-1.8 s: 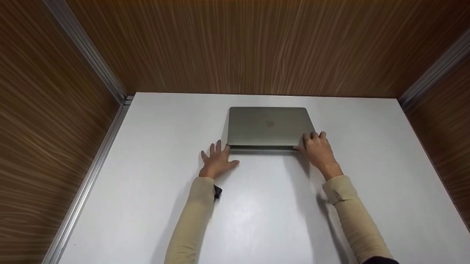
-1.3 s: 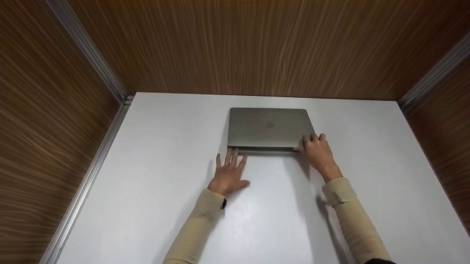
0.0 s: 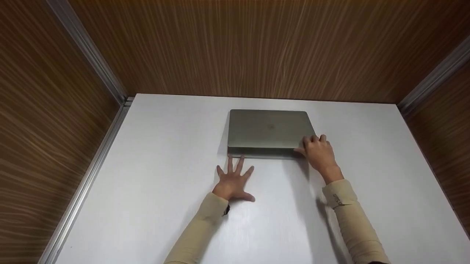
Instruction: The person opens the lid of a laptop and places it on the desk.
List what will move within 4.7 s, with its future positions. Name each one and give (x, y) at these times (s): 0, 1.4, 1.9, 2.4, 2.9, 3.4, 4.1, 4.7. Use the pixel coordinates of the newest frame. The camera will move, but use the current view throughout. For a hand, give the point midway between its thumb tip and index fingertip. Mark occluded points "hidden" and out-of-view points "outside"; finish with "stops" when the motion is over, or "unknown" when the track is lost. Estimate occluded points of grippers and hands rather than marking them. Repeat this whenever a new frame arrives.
right hand: (304, 144) (307, 137) (308, 133) (308, 131) (308, 129) (310, 126) (318, 126) (315, 125)

